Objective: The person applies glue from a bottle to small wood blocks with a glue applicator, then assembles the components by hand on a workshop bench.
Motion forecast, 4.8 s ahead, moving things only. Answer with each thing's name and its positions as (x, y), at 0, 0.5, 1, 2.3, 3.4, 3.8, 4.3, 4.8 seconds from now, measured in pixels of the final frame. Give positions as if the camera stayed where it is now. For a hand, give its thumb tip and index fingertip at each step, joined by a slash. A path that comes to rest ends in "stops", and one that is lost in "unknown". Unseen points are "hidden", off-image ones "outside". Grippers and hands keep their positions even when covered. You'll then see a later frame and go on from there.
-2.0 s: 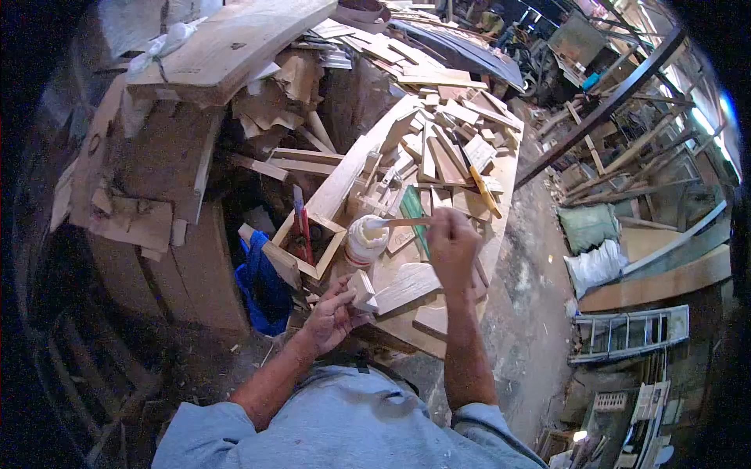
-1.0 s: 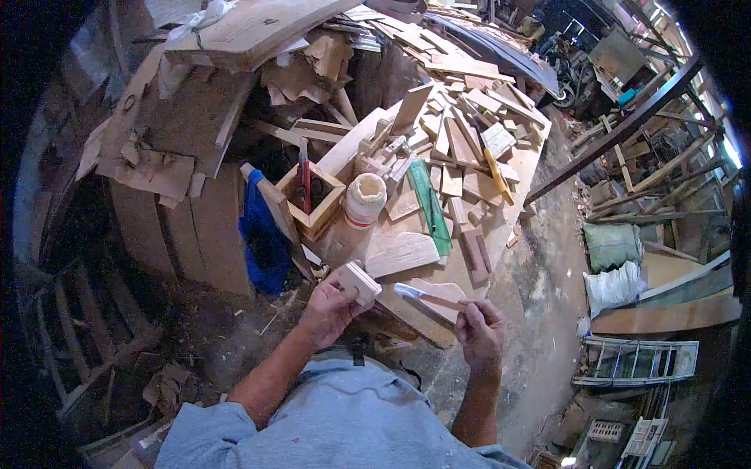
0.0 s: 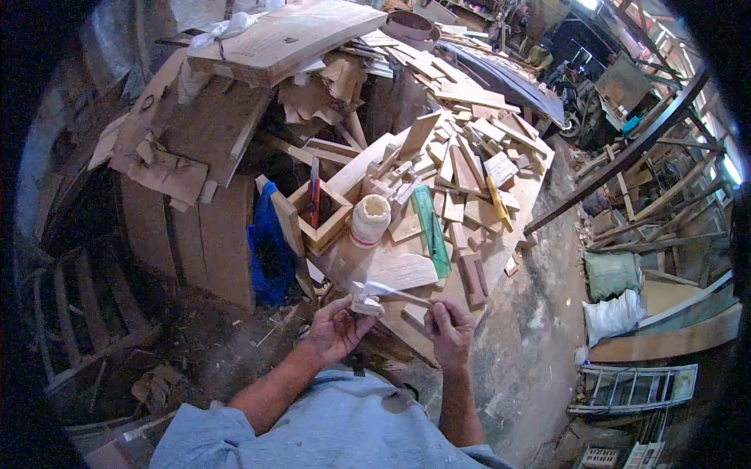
small L-shaped wood block: (364, 301) (359, 291) (353, 290) (350, 290) (350, 293) (348, 295) (347, 294) (328, 270)
wooden glue applicator stick: (402, 295) (403, 301) (391, 309) (390, 321) (403, 315) (395, 316) (395, 315) (363, 304)
left hand: (345, 294)/(370, 297) (341, 289)/(365, 287) (335, 288)/(355, 287) (332, 287)/(356, 286) (331, 290)/(359, 291) (333, 292)/(357, 293) (332, 294)/(353, 296) (312, 269)/(330, 268)
right hand: (434, 306)/(426, 300) (436, 311)/(428, 309) (421, 318)/(413, 315) (417, 334)/(417, 328) (433, 330)/(425, 325) (430, 328)/(421, 326) (432, 326)/(423, 325) (398, 309)/(389, 305)

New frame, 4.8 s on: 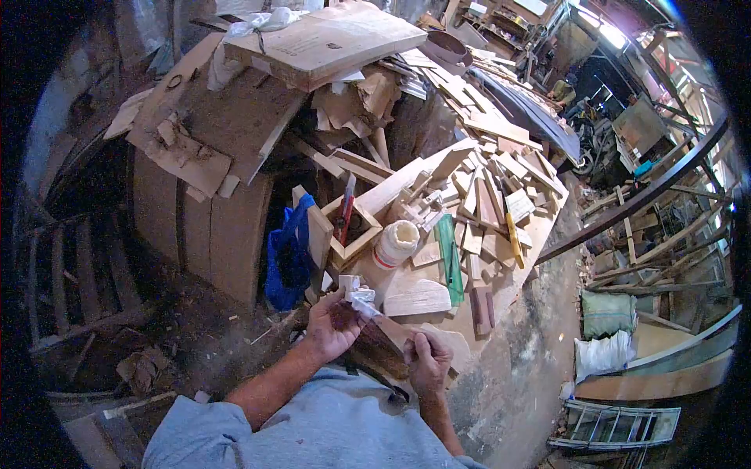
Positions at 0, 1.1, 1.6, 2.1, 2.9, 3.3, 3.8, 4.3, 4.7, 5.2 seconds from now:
small L-shaped wood block: (354, 290) (373, 289) (368, 278) (374, 272) (384, 283) (391, 293) (408, 301) (409, 306) (383, 298) (373, 283)
wooden glue applicator stick: (383, 325) (405, 279) (425, 232) (412, 231) (412, 231) (412, 231) (412, 231) (412, 231) (412, 231) (440, 234)
left hand: (339, 287)/(356, 287) (358, 273)/(381, 282) (353, 269)/(379, 277) (362, 269)/(383, 273) (371, 282)/(386, 286) (375, 287)/(391, 292) (411, 316)/(405, 277) (407, 322)/(408, 287) (386, 314)/(383, 283) (372, 297)/(370, 263)
right hand: (418, 334)/(409, 330) (443, 284)/(434, 282) (442, 228)/(443, 226) (380, 312)/(389, 280) (374, 329)/(385, 294) (401, 305)/(414, 273) (425, 321)/(427, 293) (417, 331)/(412, 315) (433, 260)/(443, 244) (476, 232)/(476, 236)

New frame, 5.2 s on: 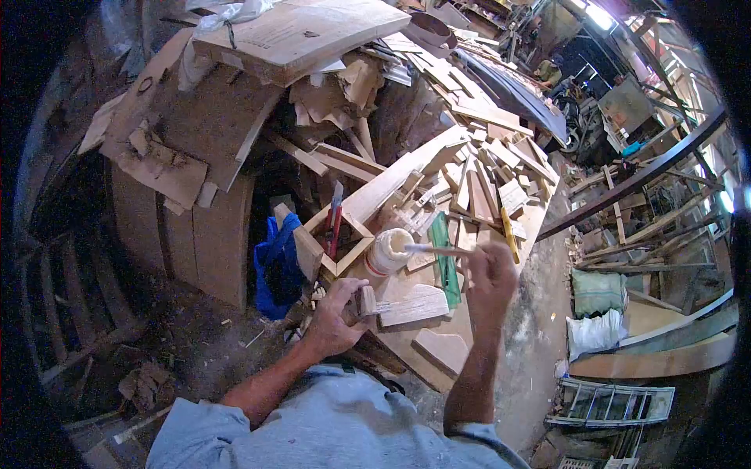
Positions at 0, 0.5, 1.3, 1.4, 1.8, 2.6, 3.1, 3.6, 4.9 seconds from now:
small L-shaped wood block: (370, 303) (400, 312) (401, 314) (402, 317) (399, 321) (389, 312) (387, 303) (386, 300) (380, 292)
wooden glue applicator stick: (440, 251) (437, 306) (435, 317) (438, 307) (433, 310) (441, 322) (420, 327) (409, 332) (456, 282)
left hand: (370, 316)/(366, 282) (395, 324)/(400, 292) (400, 330)/(403, 295) (399, 330)/(402, 297) (394, 334)/(399, 301) (390, 328)/(387, 297) (394, 318)/(383, 291) (390, 314)/(378, 287) (380, 303)/(377, 278)
right hand: (478, 248)/(478, 251) (477, 300)/(473, 303) (473, 316)/(470, 308) (475, 313)/(472, 305) (474, 314)/(470, 306) (469, 341)/(473, 335) (431, 367)/(436, 370) (417, 374)/(422, 377) (494, 296)/(489, 294)

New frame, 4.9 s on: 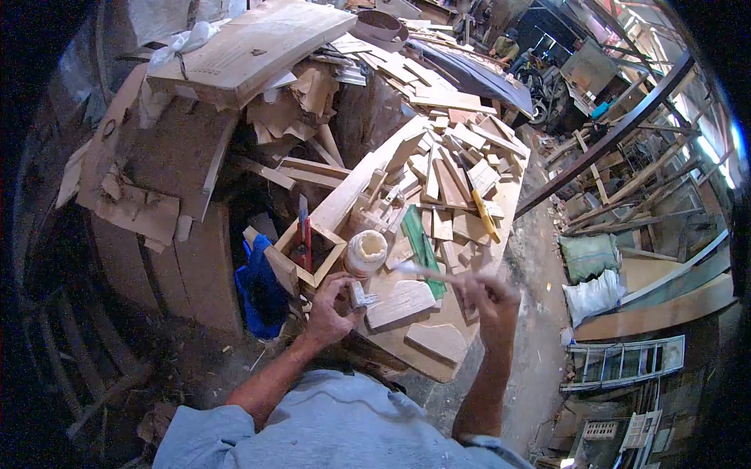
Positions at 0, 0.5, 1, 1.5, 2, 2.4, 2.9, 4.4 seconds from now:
small L-shaped wood block: (360, 295) (368, 302) (365, 305) (367, 305) (362, 302) (361, 303) (352, 304) (348, 306)
wooden glue applicator stick: (432, 274) (423, 313) (425, 312) (411, 322) (416, 324) (400, 321) (385, 334) (411, 252)
left hand: (362, 307)/(355, 283) (371, 313)/(365, 287) (368, 315)/(358, 290) (371, 318)/(360, 290) (366, 314)/(355, 290) (364, 316)/(353, 291) (357, 316)/(346, 292) (351, 324)/(344, 296)
right hand: (472, 281)/(467, 281) (451, 325)/(448, 321) (450, 326)/(451, 318) (435, 348)/(433, 345) (429, 356)/(430, 353) (420, 355)/(418, 346) (410, 363)/(406, 359) (442, 263)/(436, 255)

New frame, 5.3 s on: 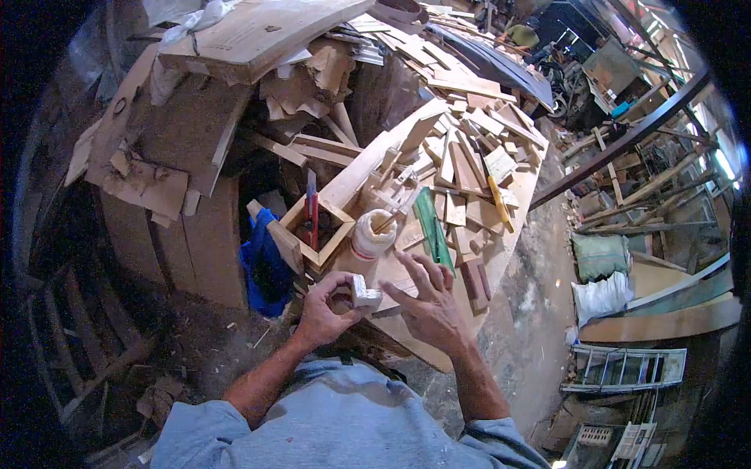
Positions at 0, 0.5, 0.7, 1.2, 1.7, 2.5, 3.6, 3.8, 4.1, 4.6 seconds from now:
small L-shaped wood block: (364, 294) (373, 297) (375, 292) (373, 295) (379, 303) (386, 319) (383, 325) (383, 326) (382, 318) (384, 317)
left hand: (368, 311)/(357, 279) (377, 314)/(366, 283) (376, 311)/(365, 280) (377, 313)/(363, 284) (378, 314)/(375, 291) (383, 320)/(387, 314) (369, 320)/(385, 324) (368, 320)/(383, 325) (367, 315)/(385, 318) (368, 308)/(384, 314)
right hand: (411, 306)/(382, 287) (396, 316)/(387, 294) (372, 330)/(367, 302) (371, 331)/(371, 293) (399, 326)/(405, 288) (395, 341)/(406, 287) (384, 355)/(422, 280) (380, 348)/(419, 277) (373, 341)/(419, 276) (385, 335)/(434, 269)

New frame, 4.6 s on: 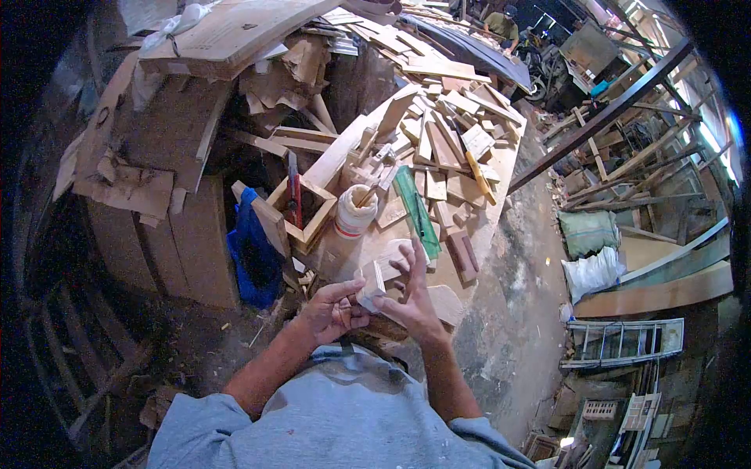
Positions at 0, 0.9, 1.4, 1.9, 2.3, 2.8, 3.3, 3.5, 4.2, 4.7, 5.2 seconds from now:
small L-shaped wood block: (371, 286) (374, 285) (374, 293) (371, 297) (372, 295) (376, 281) (376, 281) (376, 285) (363, 277) (365, 274) (366, 271)
left hand: (354, 279)/(371, 285) (375, 299)/(365, 273) (374, 304)/(369, 279) (371, 305)/(369, 284) (372, 305)/(370, 282) (378, 299)/(368, 266) (373, 297)/(368, 267) (369, 301)/(370, 271) (358, 289)/(368, 262) (362, 282)/(376, 252) (359, 294)/(351, 266)
right hand: (372, 302)/(416, 237) (385, 311)/(395, 275) (382, 319)/(390, 279) (375, 324)/(386, 282) (376, 325)/(387, 282) (395, 319)/(423, 263) (440, 337)/(442, 335) (443, 340)/(442, 335) (400, 319)/(413, 280) (377, 289)/(372, 258) (376, 282)/(375, 254)

